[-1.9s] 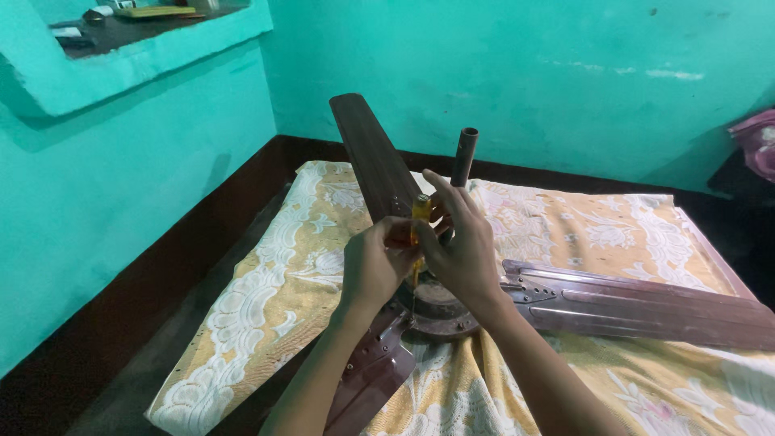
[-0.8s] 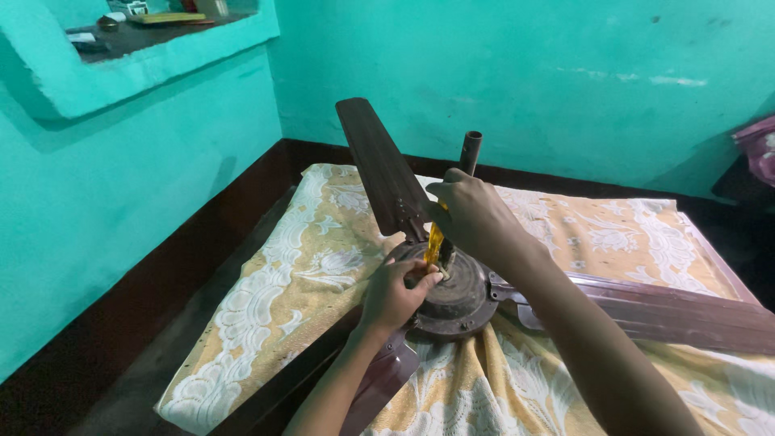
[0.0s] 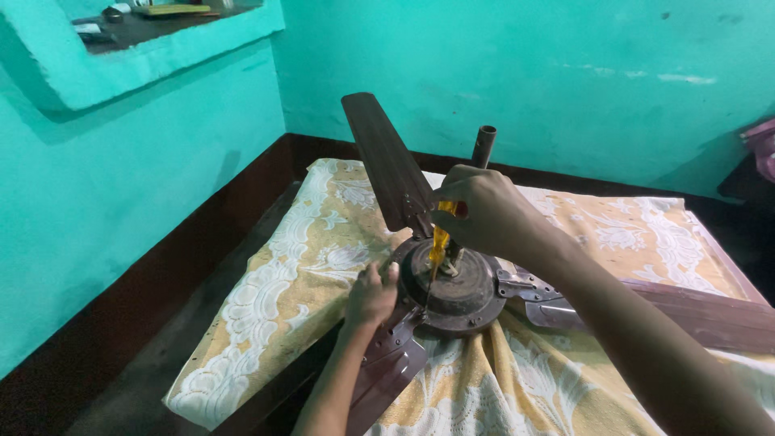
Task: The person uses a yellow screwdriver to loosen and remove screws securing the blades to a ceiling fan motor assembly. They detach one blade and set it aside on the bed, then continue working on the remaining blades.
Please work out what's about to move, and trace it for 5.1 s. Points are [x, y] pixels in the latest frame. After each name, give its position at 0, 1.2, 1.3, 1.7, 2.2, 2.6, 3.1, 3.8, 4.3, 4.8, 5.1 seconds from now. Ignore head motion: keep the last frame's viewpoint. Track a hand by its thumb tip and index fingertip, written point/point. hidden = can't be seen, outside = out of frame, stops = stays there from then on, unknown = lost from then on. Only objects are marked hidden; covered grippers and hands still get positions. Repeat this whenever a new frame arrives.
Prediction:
left hand: [395, 261]/[376, 257] [405, 280]/[384, 271] [404, 279]/[382, 270] [404, 279]/[382, 271] [402, 273]/[382, 271] [400, 274]/[381, 271] [399, 275]/[383, 272] [397, 272]/[383, 274] [401, 260]/[376, 248] [448, 232]/[442, 223] [450, 233]/[439, 214]
right hand: [443, 217]/[432, 203] [438, 223]/[445, 203] [437, 220]/[440, 193] [440, 215]/[428, 193] [444, 215]/[437, 182] [444, 215]/[439, 191] [443, 216]/[436, 193] [451, 224]/[447, 196] [455, 224]/[445, 190] [438, 227]/[437, 196] [446, 223]/[436, 192]

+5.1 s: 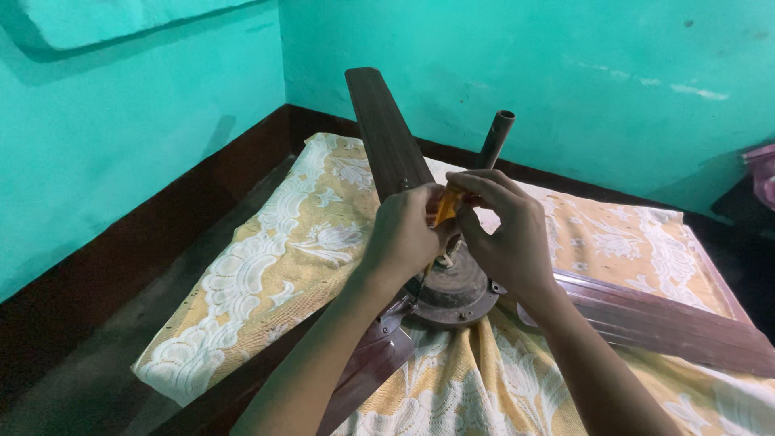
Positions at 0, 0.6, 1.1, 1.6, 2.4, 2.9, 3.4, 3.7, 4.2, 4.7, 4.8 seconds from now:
yellow screwdriver: [441, 223] [437, 224] [435, 228] [419, 211] [447, 221] [542, 226] [580, 222] [575, 219] [515, 197] [443, 208] [436, 212]
ceiling fan motor assembly with downrod: [446, 279] [446, 279] [446, 279] [446, 279] [446, 279] [446, 279] [446, 279] [446, 279] [457, 276] stops
brown fan blade: [644, 326] [644, 326] [644, 326] [644, 326] [644, 326] [661, 317] [657, 320] [661, 319] [646, 355] stops
left hand: [459, 219]/[449, 199] [455, 228]/[451, 202] [439, 224]/[440, 207] [425, 202]/[420, 186] [453, 223]/[447, 199] [545, 235]/[541, 203] [581, 228]/[585, 203] [570, 226]/[573, 203] [517, 200]/[513, 171] [442, 214]/[439, 188] [438, 216]/[435, 191]
right hand: [458, 208]/[452, 174] [449, 211]/[450, 179] [446, 210]/[444, 174] [437, 286]/[432, 280] [422, 334]/[419, 335] [511, 249]/[513, 244] [507, 251]/[504, 243] [496, 260]/[495, 249] [499, 251]/[493, 242] [428, 284]/[418, 251] [416, 272]/[413, 241]

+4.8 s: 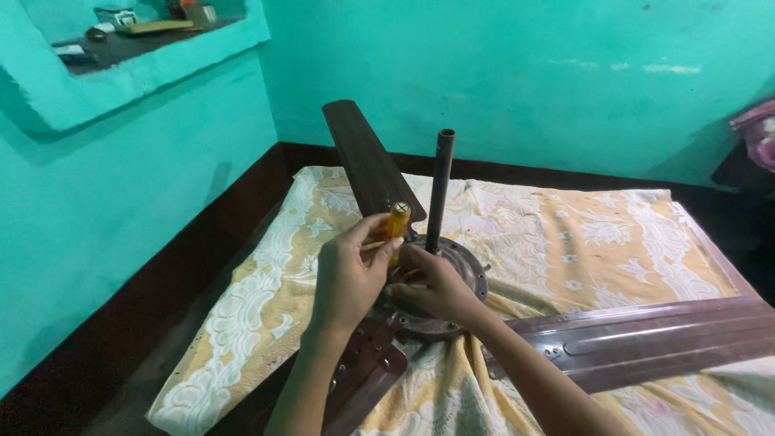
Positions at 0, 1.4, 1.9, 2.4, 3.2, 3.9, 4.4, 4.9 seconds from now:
yellow screwdriver: [396, 235] [394, 226] [389, 219] [405, 223] [406, 226] [406, 238] [383, 246] [391, 248]
left hand: [397, 238]/[393, 215] [407, 229]/[394, 198] [401, 225]/[386, 203] [413, 226]/[415, 209] [416, 234]/[410, 217] [401, 262]/[397, 238] [387, 282]/[378, 260] [385, 282]/[375, 263]
right hand: [393, 291]/[388, 261] [395, 273]/[395, 257] [411, 255]/[402, 228] [408, 204]/[398, 177] [403, 205]/[396, 183] [409, 193]/[407, 187] [387, 186]/[387, 211] [403, 192]/[405, 200]

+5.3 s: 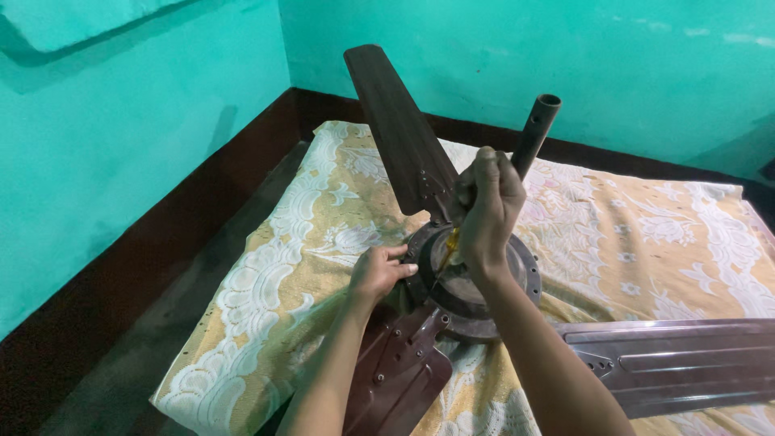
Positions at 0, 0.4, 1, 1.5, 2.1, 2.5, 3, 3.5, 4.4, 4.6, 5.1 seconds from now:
yellow screwdriver: [454, 240] [430, 238] [451, 218] [441, 210] [442, 206] [458, 206] [442, 207] [454, 206] [451, 204] [452, 201] [432, 212]
left hand: [417, 267]/[407, 243] [419, 266]/[407, 242] [459, 237]/[450, 224] [448, 229]/[443, 204] [441, 222]/[443, 206] [452, 230]/[455, 207] [447, 225]/[447, 208] [449, 224]/[452, 210] [450, 226]/[448, 216] [444, 226]/[448, 218] [441, 232]/[436, 213]
right hand: [486, 151]/[474, 181] [435, 160]/[430, 192] [453, 184]/[464, 158] [438, 197]/[447, 142] [430, 200]/[457, 167] [439, 192]/[479, 174] [439, 200]/[454, 160] [441, 193]/[474, 170] [438, 183]/[476, 167] [440, 185]/[477, 169] [430, 201]/[444, 165]

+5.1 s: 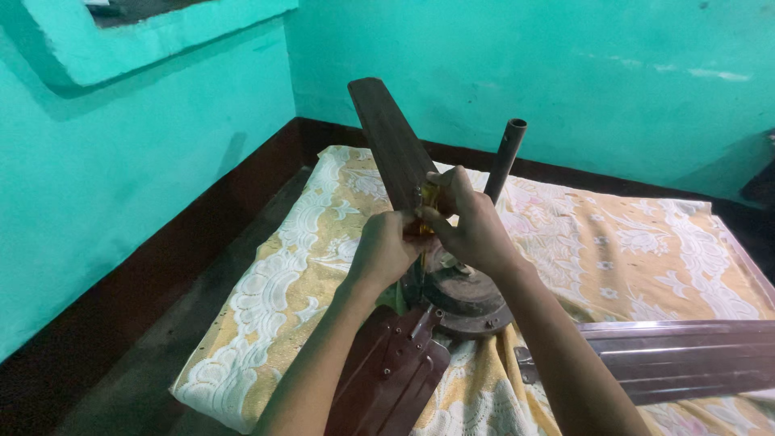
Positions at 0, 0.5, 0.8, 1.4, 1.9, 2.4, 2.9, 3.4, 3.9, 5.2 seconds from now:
yellow screwdriver: [426, 220] [427, 220] [426, 222] [428, 220] [435, 217] [423, 222] [428, 220] [436, 219] [433, 217] [443, 213]
left hand: [435, 238]/[430, 223] [443, 233]/[424, 222] [443, 233]/[432, 223] [447, 228]/[432, 225] [444, 234]/[432, 226] [438, 236]/[423, 227] [441, 234]/[414, 226] [439, 240]/[424, 226] [439, 233]/[426, 210] [443, 235]/[435, 225]
right hand: [424, 211]/[435, 179] [419, 200]/[435, 176] [422, 207]/[420, 177] [428, 198]/[432, 149] [425, 193]/[435, 169] [429, 206]/[420, 167] [432, 207]/[431, 159] [437, 206]/[438, 169] [428, 216]/[437, 166] [435, 215]/[449, 174]

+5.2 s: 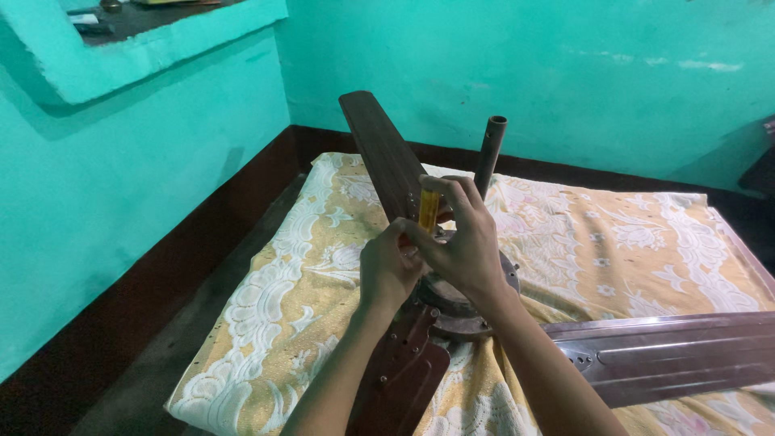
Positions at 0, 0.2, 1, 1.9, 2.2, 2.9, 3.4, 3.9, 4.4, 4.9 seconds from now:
yellow screwdriver: [427, 220] [429, 231] [429, 232] [413, 229] [415, 225] stops
left hand: [430, 242]/[422, 232] [436, 257]/[426, 239] [433, 256]/[431, 238] [422, 241]/[415, 241] [415, 247]/[418, 242] [419, 229]/[413, 209] [419, 234]/[409, 207] [428, 244]/[429, 233] [427, 241]/[427, 208] [433, 237]/[416, 229]
right hand: [417, 223]/[429, 182] [428, 205]/[436, 183] [436, 204]/[438, 169] [409, 211]/[411, 183] [412, 208]/[413, 177] [415, 210]/[414, 177] [420, 214]/[416, 167] [425, 207]/[429, 159] [424, 205]/[428, 164] [425, 216]/[417, 166]

